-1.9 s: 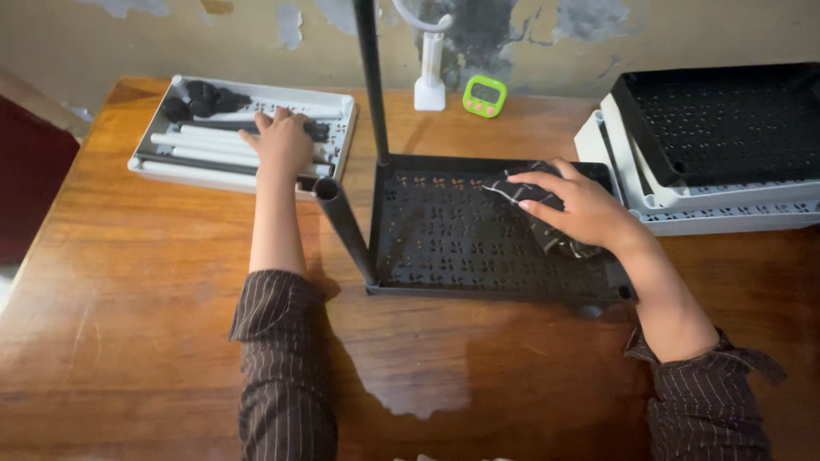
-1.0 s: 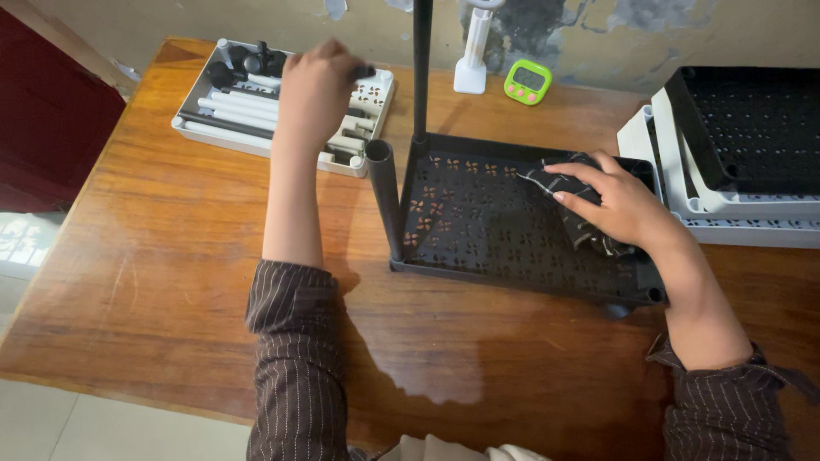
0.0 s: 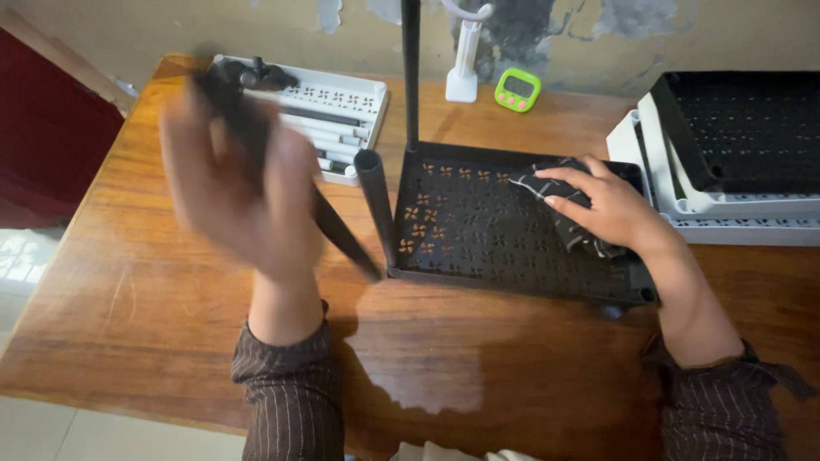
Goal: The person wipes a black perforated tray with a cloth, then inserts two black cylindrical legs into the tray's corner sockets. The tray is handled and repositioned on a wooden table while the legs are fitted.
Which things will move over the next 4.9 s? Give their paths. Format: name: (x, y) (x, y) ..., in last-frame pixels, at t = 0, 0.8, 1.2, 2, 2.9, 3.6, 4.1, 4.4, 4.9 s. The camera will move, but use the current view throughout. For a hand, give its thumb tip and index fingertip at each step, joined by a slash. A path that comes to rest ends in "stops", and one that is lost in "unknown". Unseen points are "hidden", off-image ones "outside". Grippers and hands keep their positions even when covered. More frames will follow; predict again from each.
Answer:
dark cloth with white stripes: (569, 205) (566, 187) (559, 197) (584, 226) (596, 191) (649, 162) (539, 207) (541, 205) (578, 190)
black cylindrical leg: (295, 186) (517, 199) (487, 218) (479, 215) (537, 211) (566, 187) (524, 196) (523, 211) (528, 208)
left hand: (299, 125)/(281, 110) (568, 242)/(603, 221) (536, 249)/(546, 239) (548, 252)/(556, 246) (457, 262)/(501, 219) (485, 248)/(511, 229) (483, 244)/(501, 216) stops
right hand: (548, 203)/(539, 174) (554, 211)/(539, 174) (551, 218)/(538, 180) (582, 266)/(542, 208) (582, 213)/(573, 165) (633, 192)/(703, 93) (531, 225)/(515, 190) (533, 226)/(521, 191) (562, 210)/(545, 182)

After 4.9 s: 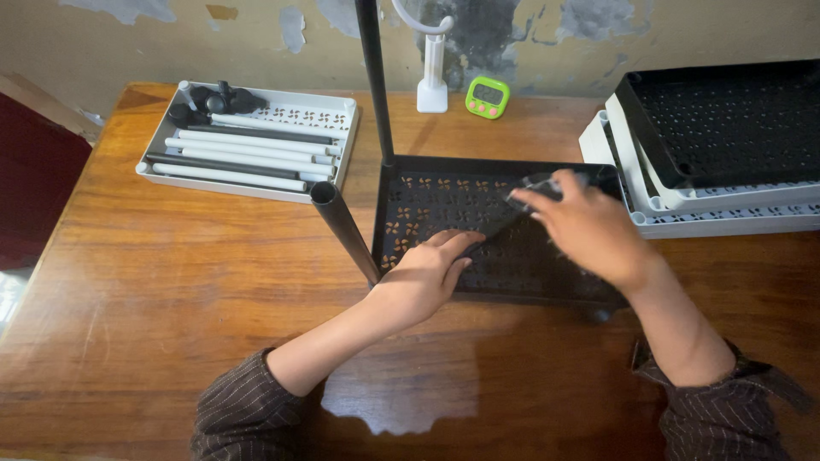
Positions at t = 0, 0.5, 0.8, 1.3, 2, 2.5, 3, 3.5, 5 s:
dark cloth with white stripes: (553, 199) (574, 210) (581, 209) (501, 238) (559, 204) (506, 230) (567, 207) (509, 230) (517, 219)
left hand: (465, 261)/(477, 235) (463, 260)/(472, 238) (478, 280)/(495, 266) (472, 274)/(473, 239) (491, 302)/(491, 276) (495, 298)/(480, 279) (497, 300)/(479, 282) (498, 297)/(475, 284) (499, 298)/(474, 287)
right hand: (540, 219)/(521, 192) (552, 221)/(527, 199) (558, 211)/(546, 181) (514, 272)/(484, 248) (543, 209)/(529, 184) (502, 255)/(483, 224) (549, 208)/(532, 181) (507, 259)/(485, 226) (501, 242)/(489, 220)

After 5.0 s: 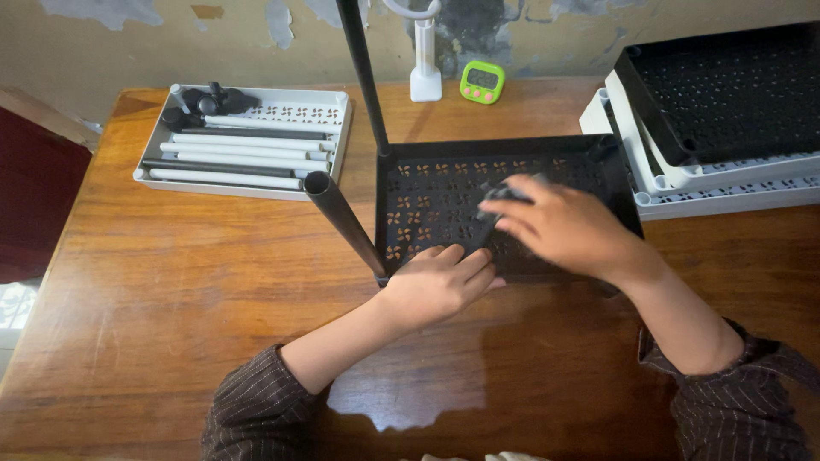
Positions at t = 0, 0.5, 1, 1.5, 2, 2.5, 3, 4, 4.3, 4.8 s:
dark cloth with white stripes: (515, 205) (494, 221) (536, 179) (540, 157) (491, 200) (539, 155) (516, 157) (520, 157) (493, 201) (487, 205)
black cylindrical leg: (502, 211) (504, 207) (498, 210) (507, 202) (492, 191) (495, 195) (491, 192) stops
left hand: (499, 286)/(473, 276) (497, 282)/(474, 267) (496, 280)/(473, 262) (496, 276)/(479, 256) (497, 272)/(474, 254) (495, 272)/(474, 256) (488, 266)/(478, 252) (471, 282)/(481, 262) (470, 281)/(484, 259) (461, 279)/(475, 264)
right hand: (500, 228)/(487, 207) (495, 249)/(486, 197) (528, 192)/(534, 158) (534, 182)/(545, 143) (498, 223)/(493, 193) (526, 179)/(524, 152) (517, 175)/(501, 167) (519, 186)/(496, 157) (498, 226)/(468, 202) (501, 236)/(471, 208)

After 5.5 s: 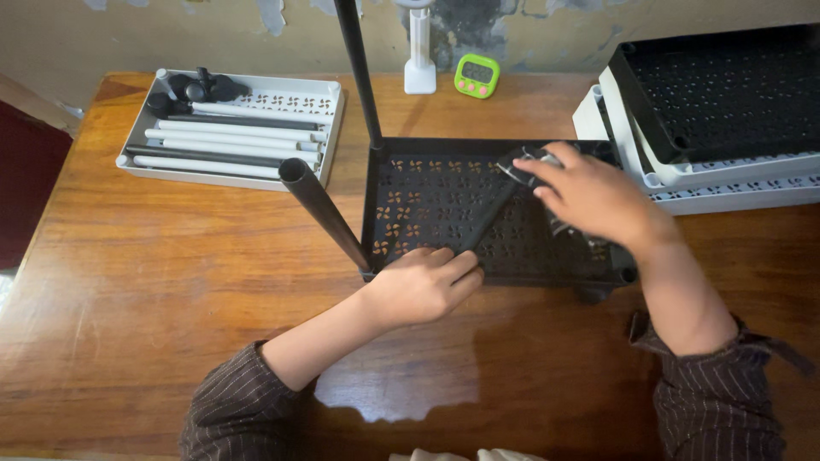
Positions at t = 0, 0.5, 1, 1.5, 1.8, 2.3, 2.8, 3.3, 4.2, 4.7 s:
dark cloth with white stripes: (543, 179) (477, 237) (481, 243) (480, 241) (479, 239) (478, 248) (471, 262) (479, 246) (468, 254) (470, 253)
black cylindrical leg: (495, 211) (490, 216) (525, 243) (524, 232) (523, 226) (521, 229) (520, 240) (517, 237) (512, 231) (508, 231)
left hand: (458, 291)/(468, 275) (466, 283)/(473, 265) (478, 301)/(475, 257) (482, 302)/(478, 245) (483, 285)/(484, 238) (444, 285)/(440, 266) (455, 288)/(432, 273) (455, 282)/(435, 271) (455, 285)/(426, 279) (451, 287)/(433, 274)
right hand: (536, 193)/(519, 164) (488, 277)/(468, 250) (483, 301)/(490, 284) (482, 301)/(497, 286) (486, 293)/(494, 276) (493, 283)/(457, 258) (474, 297)/(452, 265) (486, 281)/(461, 250) (462, 292)/(445, 263) (465, 289)/(444, 261)

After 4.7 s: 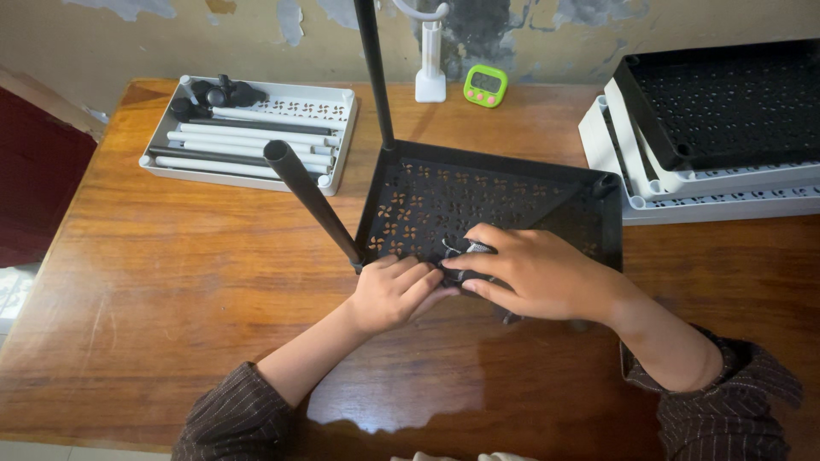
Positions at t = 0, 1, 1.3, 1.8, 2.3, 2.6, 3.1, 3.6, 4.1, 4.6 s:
dark cloth with white stripes: (471, 256) (461, 259) (471, 253) (488, 244) (543, 234) (458, 261) (563, 235) (513, 242) (456, 259) (539, 236)
black cylindrical leg: (510, 236) (505, 238) (501, 237) (503, 241) (497, 252) (501, 244) (492, 252) (492, 247) stops
left hand: (452, 290)/(435, 276) (449, 289)/(427, 283) (451, 289)/(420, 290) (449, 288)/(416, 291) (453, 289)/(416, 295) (448, 292)/(424, 288) (449, 284)/(414, 291) (449, 282)/(414, 287) stops
right hand: (466, 292)/(446, 264) (459, 295)/(442, 272) (478, 294)/(457, 269) (479, 266)/(461, 243) (526, 233)/(519, 228) (458, 278)/(440, 254) (536, 230)/(521, 219) (506, 260)/(490, 239) (460, 295)/(438, 268) (520, 245)/(514, 222)

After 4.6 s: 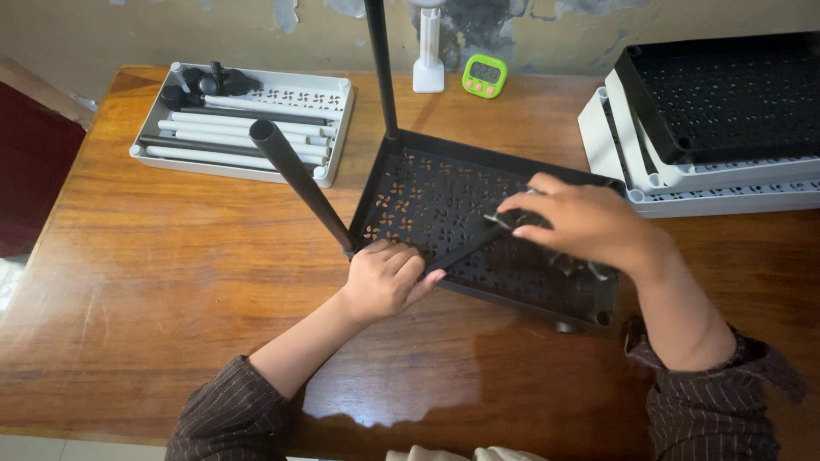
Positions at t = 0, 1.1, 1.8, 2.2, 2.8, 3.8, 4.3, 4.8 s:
dark cloth with white stripes: (538, 228) (566, 231) (455, 251) (454, 260) (461, 262) (489, 244) (484, 234) (555, 219)
black cylindrical leg: (489, 237) (490, 237) (494, 235) (500, 236) (500, 240) (505, 231) (507, 219) (492, 231)
left hand: (441, 273)/(411, 275) (443, 275)/(414, 277) (445, 284)/(415, 278) (435, 289)/(415, 276) (440, 287)/(423, 271) (438, 265)/(436, 253) (444, 252)/(429, 235) (451, 295)/(475, 246)
right hand: (519, 237)/(512, 214) (531, 232)/(517, 206) (452, 298)/(430, 264) (458, 308)/(436, 287) (470, 301)/(448, 291) (501, 270)/(478, 247) (488, 253)/(467, 216) (530, 218)/(518, 197)

